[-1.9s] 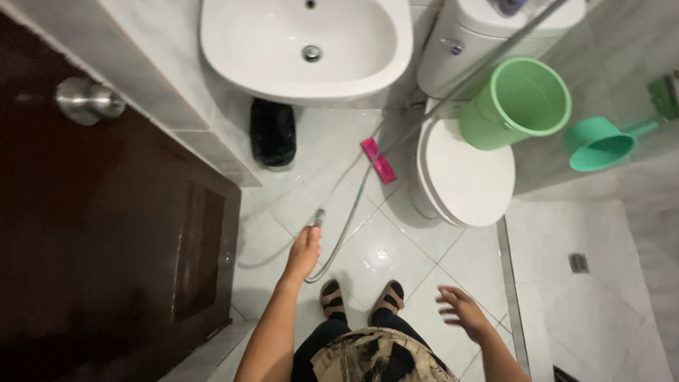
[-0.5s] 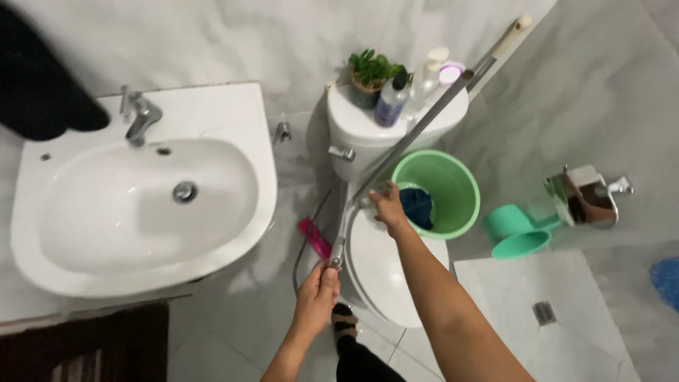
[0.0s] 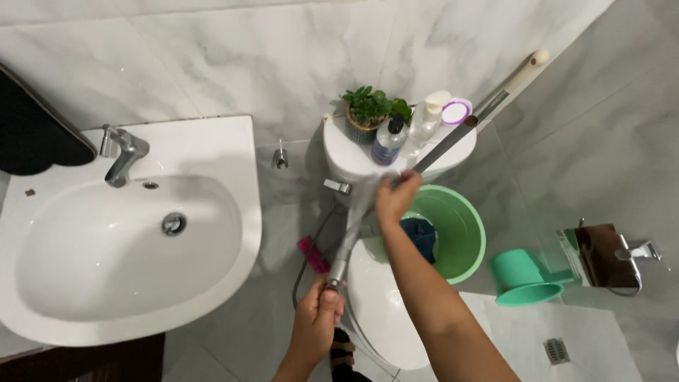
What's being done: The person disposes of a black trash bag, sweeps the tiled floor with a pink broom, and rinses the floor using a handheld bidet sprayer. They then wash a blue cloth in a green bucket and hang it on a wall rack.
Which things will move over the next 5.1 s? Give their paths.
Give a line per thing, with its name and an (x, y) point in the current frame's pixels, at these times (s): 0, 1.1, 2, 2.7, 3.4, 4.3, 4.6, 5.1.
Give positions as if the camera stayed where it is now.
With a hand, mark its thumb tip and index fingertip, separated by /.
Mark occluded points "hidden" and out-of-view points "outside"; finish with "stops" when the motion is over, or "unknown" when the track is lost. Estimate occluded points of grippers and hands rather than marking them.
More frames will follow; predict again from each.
chrome handheld bidet sprayer: (337, 273) (214, 297) (101, 291) (205, 235) (346, 209) (228, 280) (163, 303) (202, 283)
purple-label bottle with black pump: (388, 141) (324, 196) (174, 131) (143, 132) stops
clear bottle with white pump: (423, 125) (423, 125) (423, 125) (423, 125) (421, 127) (269, 138) (200, 138) (184, 127)
left hand: (332, 287)/(346, 289) (199, 322)/(230, 321) (83, 315)/(136, 301) (196, 256)/(222, 248) (336, 219)/(353, 227) (211, 295)/(238, 302) (141, 325)/(184, 317) (195, 309)/(212, 304)
right hand: (388, 177)/(404, 171) (313, 200)/(328, 167) (163, 138)/(178, 98) (218, 138)/(226, 105) (418, 114)/(439, 109) (263, 125)/(295, 112) (187, 124)/(217, 110) (276, 151)/(294, 138)

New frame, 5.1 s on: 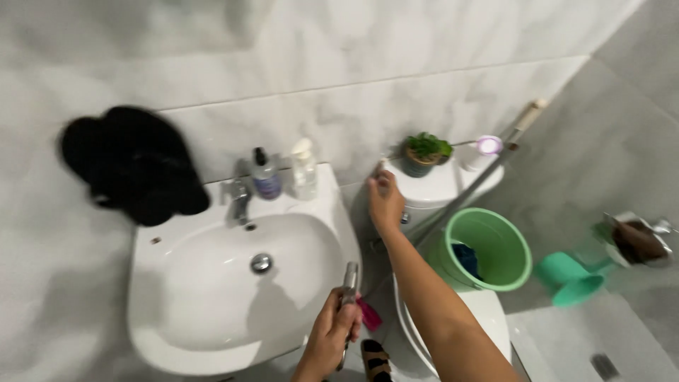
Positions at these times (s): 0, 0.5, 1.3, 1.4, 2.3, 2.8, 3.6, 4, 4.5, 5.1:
chrome handheld bidet sprayer: (350, 283) (438, 229) (479, 186) (474, 174) (460, 170) (449, 165) (448, 258) (437, 325) (467, 368) outside
left hand: (350, 304)/(359, 301) (441, 239)/(445, 243) (477, 194)/(483, 206) (474, 181)/(477, 194) (461, 178)/(463, 189) (449, 175)/(455, 182) (440, 270)/(456, 273) (431, 338)/(447, 337) outside outside
right hand: (372, 183)/(382, 173) (462, 190)/(483, 187) (486, 184)/(483, 155) (480, 172)/(483, 154) (478, 161)/(486, 155) (493, 177)/(505, 158) (504, 286)/(510, 276) (488, 344)/(493, 338) outside outside

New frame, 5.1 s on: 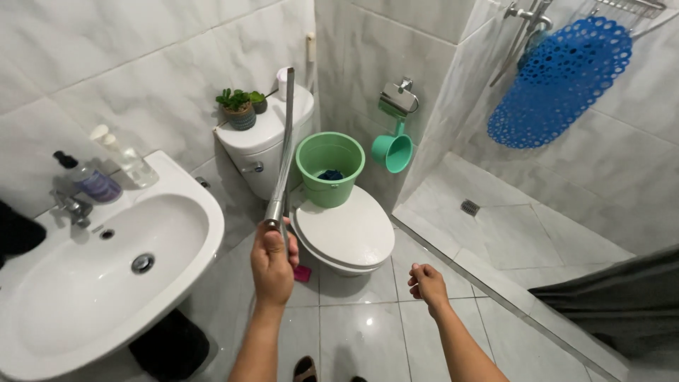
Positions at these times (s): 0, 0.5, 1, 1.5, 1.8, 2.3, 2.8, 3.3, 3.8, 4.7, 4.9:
chrome handheld bidet sprayer: (274, 216) (294, 242) (290, 251) (287, 258) (254, 243) (237, 265) (217, 238) (256, 155) (299, 124) (275, 159) (251, 171)
pink broom with gray handle: (285, 159) (285, 159) (285, 159) (285, 159) (285, 159) (285, 159) (285, 159) (285, 159) (285, 159) (282, 140) (276, 145)
left hand: (269, 230)/(291, 226) (282, 258)/(312, 254) (280, 266)/(301, 268) (274, 270)/(292, 271) (248, 257)/(263, 259) (230, 278)/(242, 278) (209, 250)/(226, 246) (253, 161)/(262, 164) (297, 131)/(296, 134) (273, 162)/(274, 172) (251, 175)/(258, 181)
right hand: (415, 266)/(411, 275) (417, 288)/(420, 285) (389, 285)/(390, 284) (368, 289)/(369, 288) (361, 290)/(363, 289) (318, 277)/(321, 275) (291, 205)/(296, 204) (296, 136)/(301, 132) (318, 134)/(318, 125) (290, 119)/(290, 111) (279, 119)/(280, 118)

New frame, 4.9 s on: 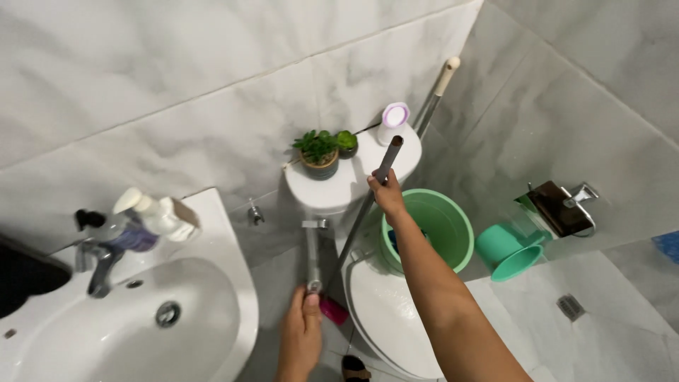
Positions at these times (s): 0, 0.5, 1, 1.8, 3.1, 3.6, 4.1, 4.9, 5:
chrome handheld bidet sprayer: (314, 281) (301, 296) (314, 287) (315, 294) outside outside outside outside outside
pink broom with gray handle: (358, 221) (363, 225) (363, 225) (361, 218) outside outside outside outside outside
small succulent in dark round pot: (346, 144) (346, 144) (347, 145) (360, 148) stops
left hand: (311, 297)/(319, 293) (295, 314)/(307, 310) (308, 305)/(317, 294) (309, 310)/(319, 313) outside outside outside outside outside
right hand: (371, 180)/(373, 176) (363, 201)/(363, 186) (346, 167)/(370, 140) (391, 177)/(415, 167) outside outside outside outside outside

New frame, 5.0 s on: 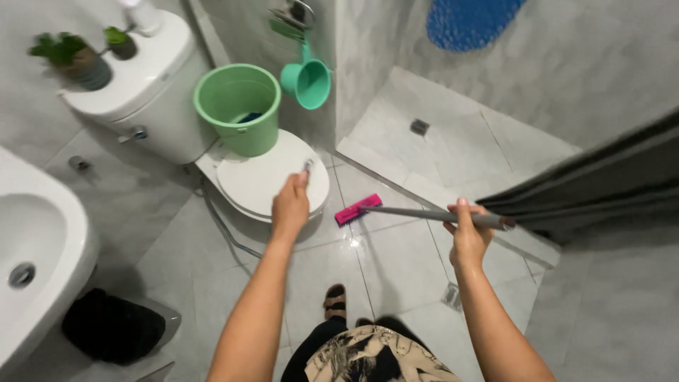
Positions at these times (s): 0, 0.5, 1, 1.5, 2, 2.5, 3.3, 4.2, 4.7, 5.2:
chrome handheld bidet sprayer: (307, 170) (313, 117) (353, 130) (386, 152) (403, 150) (392, 159) (388, 156) (365, 160) (303, 208) (234, 272)
pink broom with gray handle: (424, 214) (448, 185) (485, 141) (483, 135) (481, 130) (453, 115) (440, 89) (419, 104) (371, 142) (281, 177)
left hand: (302, 175)/(306, 182) (313, 118)/(314, 129) (354, 134)/(354, 143) (390, 155)/(382, 164) (409, 152)/(400, 160) (395, 159)/(391, 171) (392, 157)/(387, 167) (370, 163)/(363, 169) (307, 215)/(309, 220) (236, 280)/(247, 277)
right hand: (463, 197)/(462, 210) (479, 173)/(477, 188) (506, 132)/(511, 143) (498, 126)/(503, 135) (507, 123)/(509, 130) (475, 108)/(478, 114) (466, 76)/(471, 86) (436, 96)/(437, 99) (366, 130)/(372, 121) (269, 156)/(266, 135)

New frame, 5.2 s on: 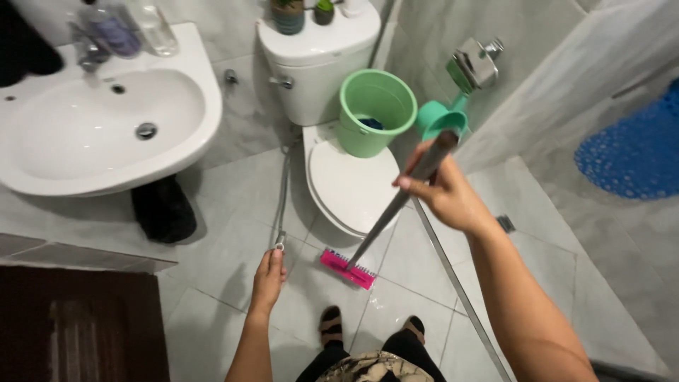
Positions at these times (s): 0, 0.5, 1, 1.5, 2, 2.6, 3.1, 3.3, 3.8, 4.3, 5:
chrome handheld bidet sprayer: (279, 243) (273, 252) (276, 200) (251, 140) (208, 72) (231, 87) (310, 108) (313, 116) (336, 144) (345, 142) (338, 136)
pink broom with gray handle: (390, 212) (336, 105) (267, 63) (270, 85) (231, 62) (215, 62) stops
green plastic bucket: (375, 110) (375, 110) (375, 110) (375, 110) (375, 110) (375, 110) (375, 110) (371, 115) (354, 145) stops
dark blue cloth: (370, 123) (370, 123) (370, 123) (370, 123) (370, 123) (370, 123) (370, 123) (370, 123) (348, 152) (350, 162) (352, 155)
left hand: (277, 252)/(285, 255) (271, 260)/(279, 261) (276, 206)/(286, 210) (257, 144)/(266, 149) (216, 81)/(223, 78) (224, 88)/(241, 92) (302, 108)/(312, 121) (303, 117)/(315, 129) (332, 144)/(340, 154) (341, 143)/(344, 156) (334, 139)/(339, 150)
right hand: (395, 190)/(405, 172) (374, 22)/outside (272, 31)/(277, 6) (252, 48)/(257, 33) (206, 16)/(206, 15) (260, 80)/(257, 79) (360, 149)/(368, 134) (357, 155)/(357, 152) (356, 170)/(345, 154) (361, 173)/(361, 177) (362, 155)/(373, 164)

